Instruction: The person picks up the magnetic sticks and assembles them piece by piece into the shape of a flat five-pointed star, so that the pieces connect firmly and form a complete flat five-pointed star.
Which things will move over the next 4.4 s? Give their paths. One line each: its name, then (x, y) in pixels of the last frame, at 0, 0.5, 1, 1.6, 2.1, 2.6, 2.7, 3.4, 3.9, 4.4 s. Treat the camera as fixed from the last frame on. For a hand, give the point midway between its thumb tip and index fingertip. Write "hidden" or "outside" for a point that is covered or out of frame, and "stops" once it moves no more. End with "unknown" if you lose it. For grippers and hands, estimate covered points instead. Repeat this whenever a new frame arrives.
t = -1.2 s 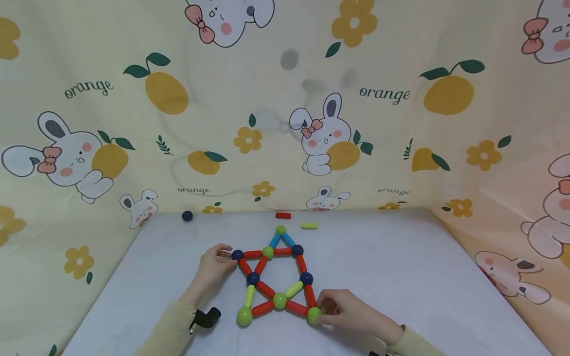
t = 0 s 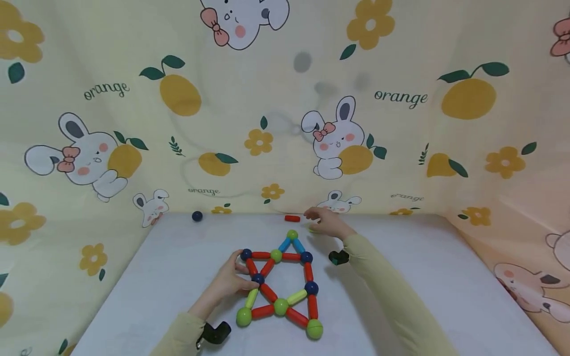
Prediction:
red magnetic stick: (292, 219) (292, 219) (292, 220) (298, 226) (313, 232) (323, 259) stops
right hand: (312, 221) (302, 218) (298, 220) (301, 225) (317, 231) (326, 256) (326, 258) (326, 254) (330, 232) (324, 230)

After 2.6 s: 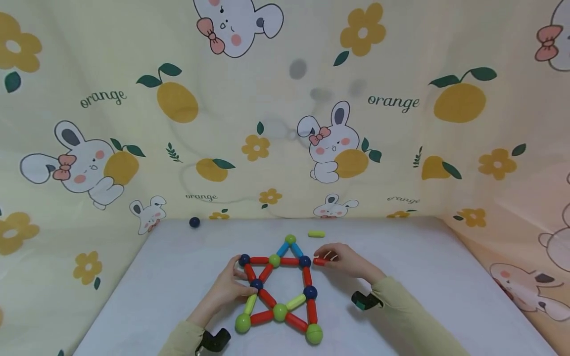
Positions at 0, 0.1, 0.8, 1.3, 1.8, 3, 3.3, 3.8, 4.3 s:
light green magnetic stick: (317, 234) (317, 234) (317, 234) (317, 234) (317, 234) (329, 255) (327, 275) (323, 285) (323, 284)
right hand: (324, 259) (324, 261) (324, 257) (327, 236) (321, 234) (332, 255) (330, 275) (326, 286) (327, 283)

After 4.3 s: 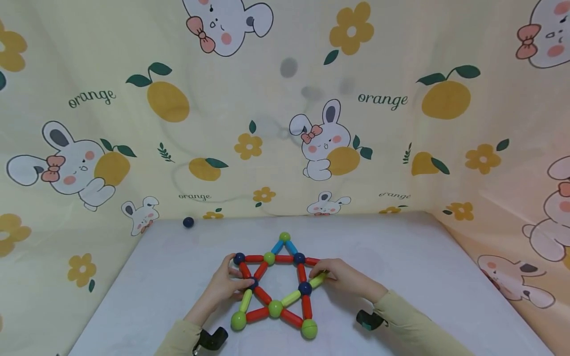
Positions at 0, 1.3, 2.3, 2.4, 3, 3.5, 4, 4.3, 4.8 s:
magnetic stick star assembly: (281, 280) (285, 271) (298, 262) (299, 261) (302, 265) (305, 264) (317, 272) stops
red magnetic stick: (313, 261) (313, 249) (291, 231) (291, 231) (286, 235) (279, 239) (277, 267) stops
light green magnetic stick: (317, 280) (321, 264) (307, 234) (307, 234) (302, 235) (296, 236) (286, 253) stops
left hand: (250, 267) (246, 255) (270, 285) (273, 286) (269, 259) (263, 260) (282, 290) (260, 263) (190, 206)
right hand: (321, 279) (327, 310) (337, 283) (333, 289) (341, 288) (351, 280) (365, 257) stops

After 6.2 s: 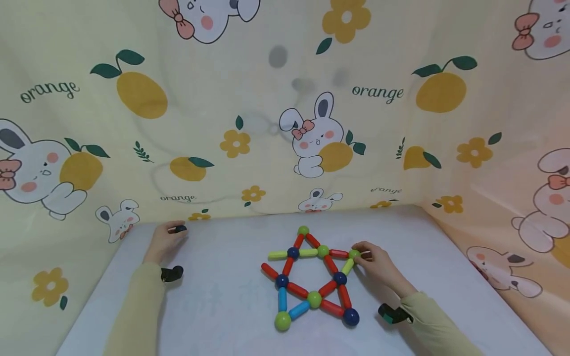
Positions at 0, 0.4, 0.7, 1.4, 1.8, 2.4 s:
dark blue magnetic ball: (179, 229) (185, 234) (212, 241) (253, 260) (259, 262) (262, 260)
left hand: (191, 227) (197, 233) (221, 236) (262, 252) stops

